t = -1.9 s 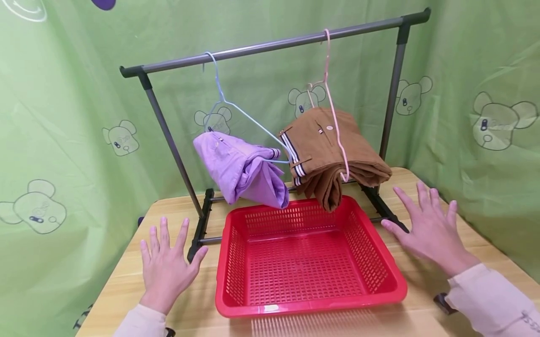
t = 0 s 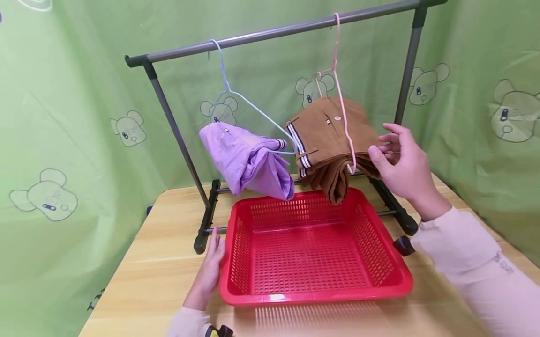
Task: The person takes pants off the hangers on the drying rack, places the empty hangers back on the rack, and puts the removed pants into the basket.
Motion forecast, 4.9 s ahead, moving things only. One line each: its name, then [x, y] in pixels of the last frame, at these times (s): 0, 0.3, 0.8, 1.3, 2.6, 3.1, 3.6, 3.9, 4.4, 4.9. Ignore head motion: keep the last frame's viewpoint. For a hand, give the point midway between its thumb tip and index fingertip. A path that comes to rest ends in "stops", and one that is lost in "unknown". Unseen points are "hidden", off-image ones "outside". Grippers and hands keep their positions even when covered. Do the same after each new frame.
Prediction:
pink wire hanger: [338, 87] [338, 87] [338, 87] [337, 88] [339, 86] [336, 85] [336, 79] [337, 75] [339, 74] [343, 76]
left hand: [234, 231] [237, 232] [240, 235] [241, 236] [241, 235] [242, 236] [249, 241] stops
right hand: [388, 136] [380, 127] [360, 119] [350, 122] [355, 115] [354, 114] [354, 110] [356, 107] [360, 106] [364, 109]

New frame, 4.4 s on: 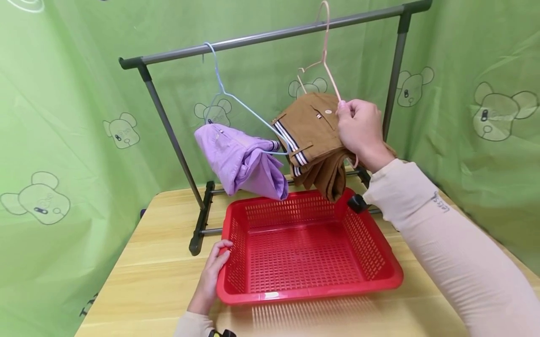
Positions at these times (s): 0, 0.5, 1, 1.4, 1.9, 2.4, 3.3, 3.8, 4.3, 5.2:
brown folded pants: [317, 139] [320, 140] [322, 139] [323, 139] [323, 141] [325, 146] [325, 155] [325, 162] [326, 166] [328, 172]
pink wire hanger: [330, 77] [334, 78] [336, 76] [338, 75] [339, 76] [341, 80] [341, 90] [340, 96] [341, 103] [340, 108]
right hand: [350, 108] [354, 110] [355, 109] [358, 109] [359, 112] [363, 117] [363, 127] [363, 133] [366, 138] [367, 146]

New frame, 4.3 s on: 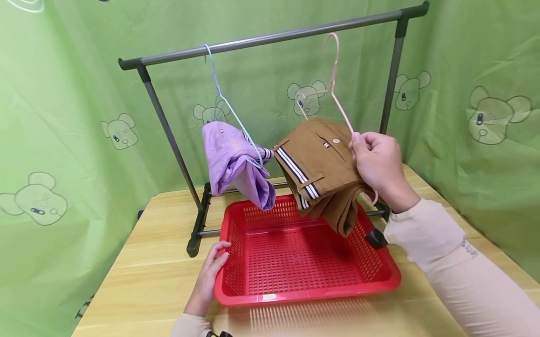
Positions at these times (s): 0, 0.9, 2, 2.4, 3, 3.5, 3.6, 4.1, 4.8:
left hand: [243, 245] [238, 243] [246, 213] [255, 210] [282, 201] [296, 194] [294, 191] [296, 186] [304, 182]

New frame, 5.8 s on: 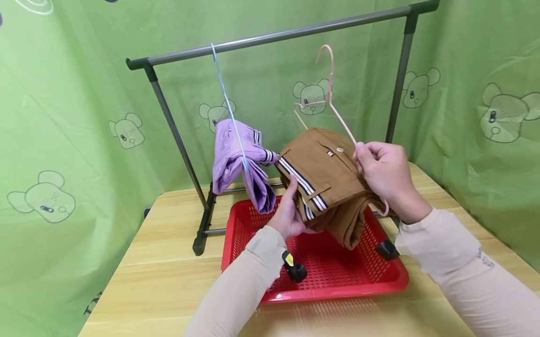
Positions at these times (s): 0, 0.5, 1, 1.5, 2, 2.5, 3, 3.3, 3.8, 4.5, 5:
pink wire hanger: [335, 113] [335, 115] [338, 116] [340, 119] [339, 121] [338, 123] [338, 123] [340, 123] [340, 128] stops
right hand: [366, 153] [368, 153] [369, 155] [371, 155] [371, 157] [371, 158] [371, 160] [373, 155] [377, 169] [379, 183] [381, 179]

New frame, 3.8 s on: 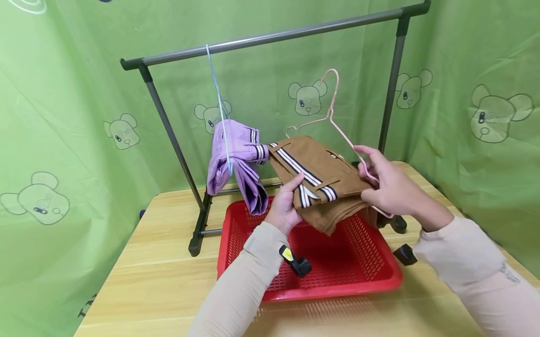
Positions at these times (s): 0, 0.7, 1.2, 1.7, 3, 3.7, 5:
brown folded pants: [322, 183] [321, 181] [320, 180] [320, 180] [319, 176] [316, 174] [314, 172]
pink wire hanger: [334, 128] [331, 133] [333, 132] [335, 132] [344, 135] [346, 136] [352, 137]
right hand: [370, 169] [373, 182] [374, 178] [376, 179] [379, 182] [381, 181] [386, 181]

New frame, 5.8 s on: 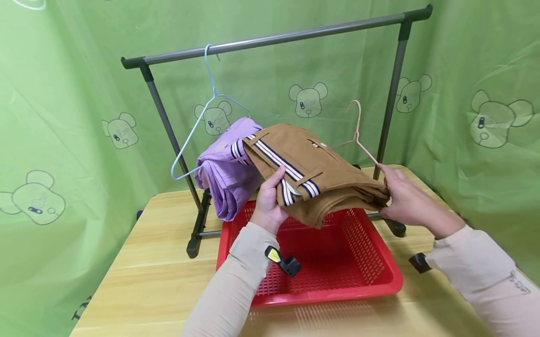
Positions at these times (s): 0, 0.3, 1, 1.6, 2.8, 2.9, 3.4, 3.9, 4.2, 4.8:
brown folded pants: [313, 173] [310, 177] [314, 183] [316, 191] [320, 202] [320, 203] [320, 207] [321, 208] [324, 213] [326, 217]
pink wire hanger: [358, 145] [361, 143] [361, 133] [357, 131] [358, 134] [358, 134] [358, 132] [357, 134] [356, 132] [350, 129]
left hand: [301, 165] [302, 165] [305, 169] [305, 174] [305, 182] [306, 183] [304, 184] [303, 184] [305, 188] [307, 191]
right hand: [391, 186] [397, 178] [396, 164] [392, 162] [392, 165] [392, 165] [393, 163] [392, 164] [392, 162] [388, 160]

